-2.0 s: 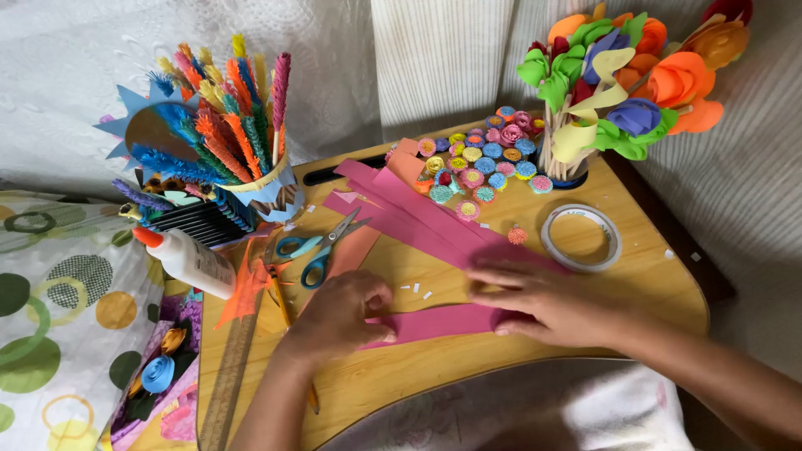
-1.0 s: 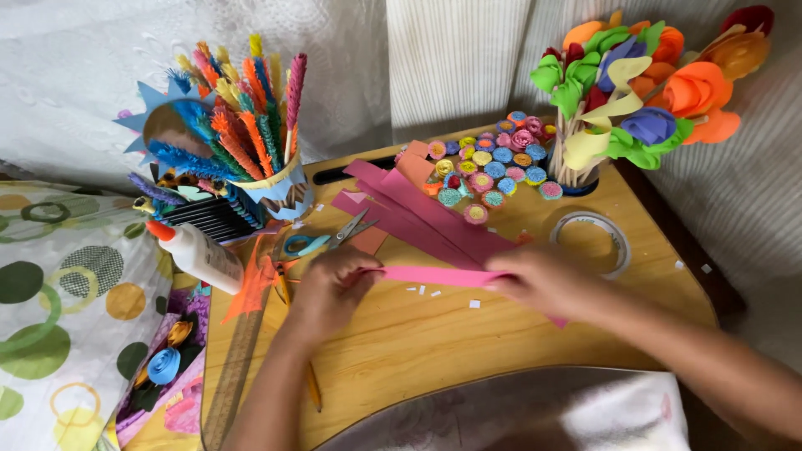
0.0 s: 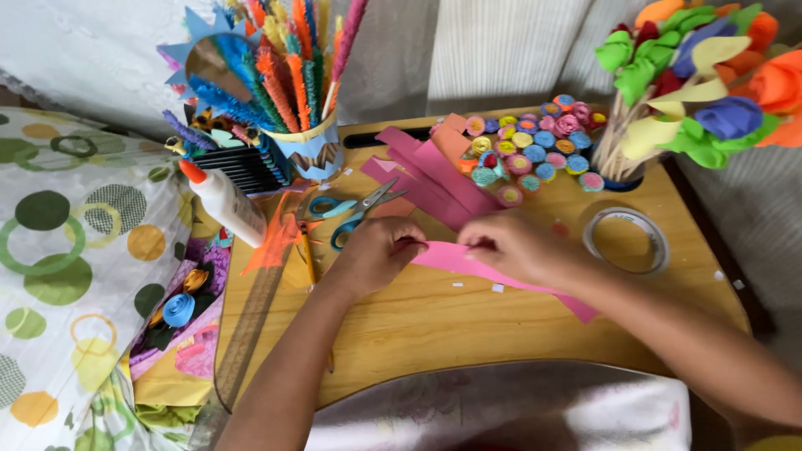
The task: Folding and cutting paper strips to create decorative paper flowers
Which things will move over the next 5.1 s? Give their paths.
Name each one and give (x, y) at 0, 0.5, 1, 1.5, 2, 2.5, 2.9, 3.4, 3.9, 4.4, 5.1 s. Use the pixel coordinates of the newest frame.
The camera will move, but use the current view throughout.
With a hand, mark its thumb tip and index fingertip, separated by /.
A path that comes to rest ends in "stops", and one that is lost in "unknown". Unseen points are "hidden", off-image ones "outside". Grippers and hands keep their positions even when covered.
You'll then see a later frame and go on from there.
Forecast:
pink paper strip: (474, 262) (455, 253) (450, 251) (450, 251) (461, 259) (455, 257) (456, 257) (457, 259) stops
left hand: (420, 251)/(427, 244) (420, 248)/(428, 242) (403, 244)/(407, 244) (400, 243)/(408, 242) (399, 248)/(408, 251) (397, 247)/(410, 251) (398, 251)/(413, 253) (397, 256)/(407, 260) (399, 256)/(406, 260) (400, 256)/(406, 259) (405, 251)/(409, 252)
right hand: (468, 255)/(461, 248) (455, 248)/(450, 243) (461, 248)/(451, 240) (465, 249)/(454, 242) (473, 255)/(459, 252) (482, 255)/(462, 258) (483, 256)/(469, 261) (490, 261)/(474, 267) (492, 262)/(475, 268) (494, 261)/(476, 268) (478, 262)/(469, 261)

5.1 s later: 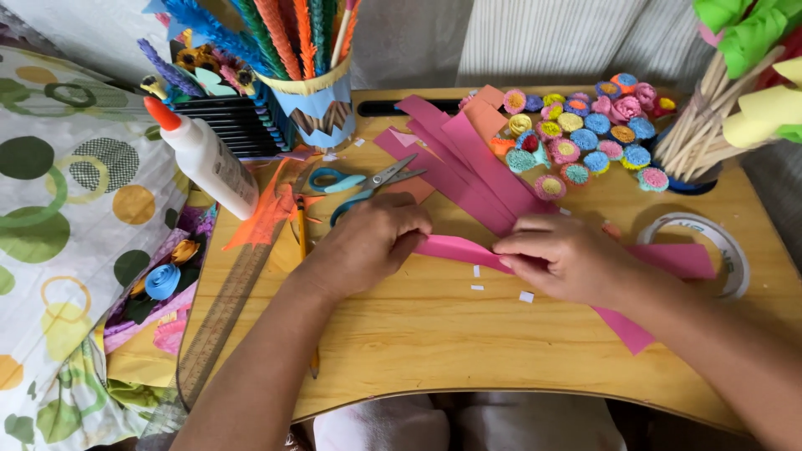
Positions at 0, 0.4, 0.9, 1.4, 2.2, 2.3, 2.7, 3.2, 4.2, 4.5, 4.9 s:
right hand: (505, 259)/(494, 257) (511, 248)/(486, 247) (515, 251)/(492, 255) (518, 260)/(494, 260) (509, 267)/(491, 255) (506, 266)/(492, 256) (507, 267)/(492, 258) (512, 268)/(493, 257) (523, 263)/(493, 259) stops

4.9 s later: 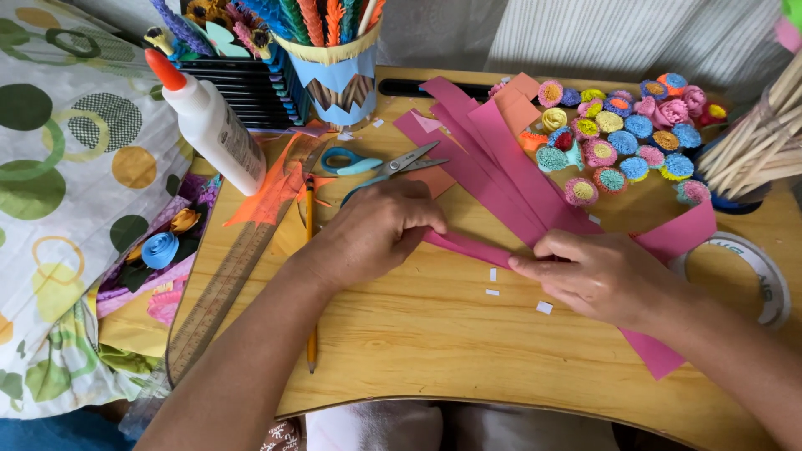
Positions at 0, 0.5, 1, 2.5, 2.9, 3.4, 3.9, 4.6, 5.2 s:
pink paper strip: (500, 257) (499, 256) (499, 257) (500, 252) (505, 252) (505, 249) (522, 237) (546, 242) (529, 239)
left hand: (426, 222)/(445, 232) (434, 229)/(441, 240) (435, 229)/(436, 243) (472, 268)/(490, 251) (433, 262)/(438, 233) (444, 228)/(433, 214) (396, 194)/(412, 189) (407, 192)/(418, 190) (410, 192)/(414, 192)
right hand: (542, 273)/(509, 260) (537, 271)/(510, 260) (536, 270)/(510, 261) (537, 263)/(528, 270) (541, 260)/(531, 266) (549, 260)/(525, 263) (554, 260)/(526, 216) (556, 261)/(554, 215) (540, 240)/(525, 228)

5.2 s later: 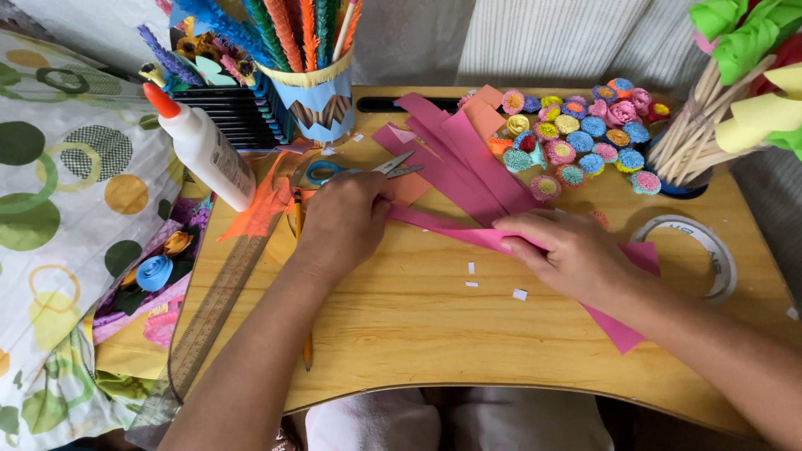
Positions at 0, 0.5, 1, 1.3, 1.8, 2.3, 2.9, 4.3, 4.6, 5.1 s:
pink paper strip: (496, 239) (493, 258) (482, 256) (474, 257) (476, 258) (471, 257) (471, 257) (474, 258) (472, 240) (489, 244)
left hand: (384, 204)/(387, 203) (383, 209)/(387, 209) (382, 205)/(387, 211) (381, 206)/(384, 209) (381, 207)/(387, 210) (379, 208)/(387, 209) (378, 208)/(385, 211) (416, 259)/(482, 225) (442, 256)/(459, 229) (434, 262)/(457, 225)
right hand: (506, 239)/(491, 230) (503, 253)/(491, 252) (508, 252)/(483, 253) (511, 262)/(487, 257) (517, 268)/(501, 267) (510, 282)/(500, 276) (505, 281)/(501, 280) (507, 279)/(507, 280) (507, 259)/(501, 262) (543, 269)/(502, 245)

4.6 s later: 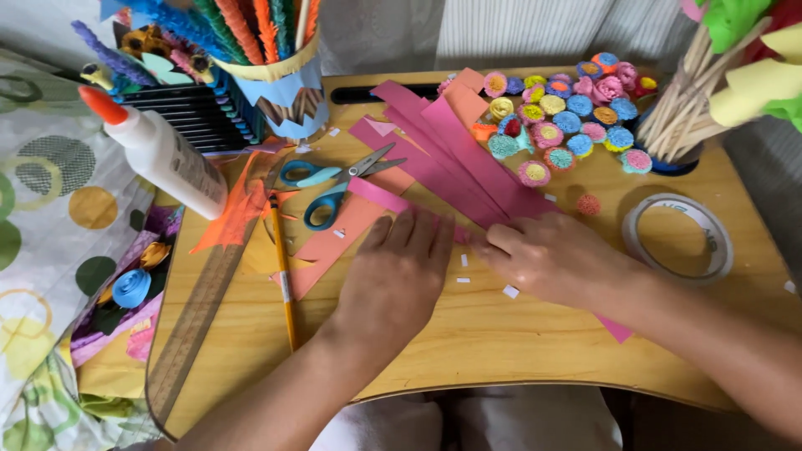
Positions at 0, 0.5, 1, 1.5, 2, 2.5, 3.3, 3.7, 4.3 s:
pink paper strip: (461, 234) (479, 237) (480, 234) (480, 241) (477, 252) (499, 234) (480, 220) stops
left hand: (431, 253)/(447, 223) (423, 259)/(445, 218) (418, 255)/(441, 219) (440, 236)/(435, 231) (429, 239)/(452, 228) (470, 149)/(486, 131) (482, 207)/(478, 206) (499, 236)/(489, 221) (485, 237)/(484, 227)
right hand: (499, 251)/(493, 255) (538, 259)/(494, 237) (540, 250)/(501, 239) (517, 240)/(507, 243) (484, 258)/(503, 252) (488, 212)/(507, 193) (487, 207)/(490, 174) (489, 207)/(493, 174) (482, 212)/(491, 174)

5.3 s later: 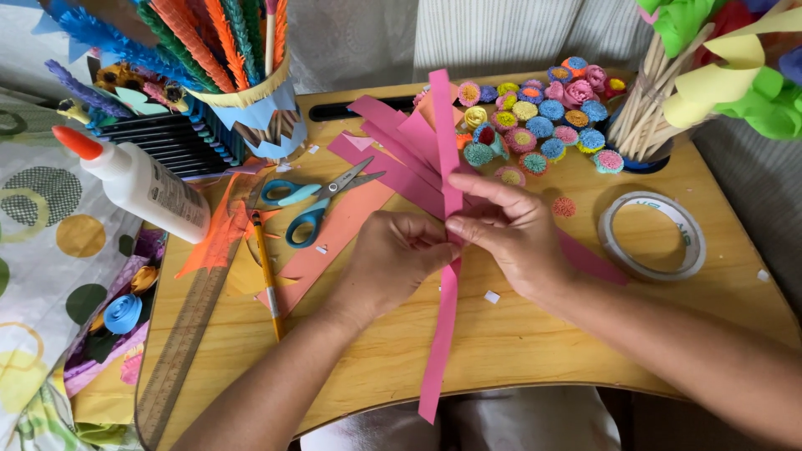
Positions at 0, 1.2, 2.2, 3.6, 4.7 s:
pink paper strip: (452, 244) (461, 211) (464, 221) (438, 220) (432, 215)
left hand: (454, 252)/(457, 247) (457, 234)/(455, 223) (432, 215)/(431, 215) (434, 208)/(432, 219) (450, 218)/(440, 236)
right hand: (450, 221)/(455, 183) (458, 209)/(471, 157) (461, 226)/(455, 166) (437, 245)/(438, 174) (437, 249)/(437, 174)

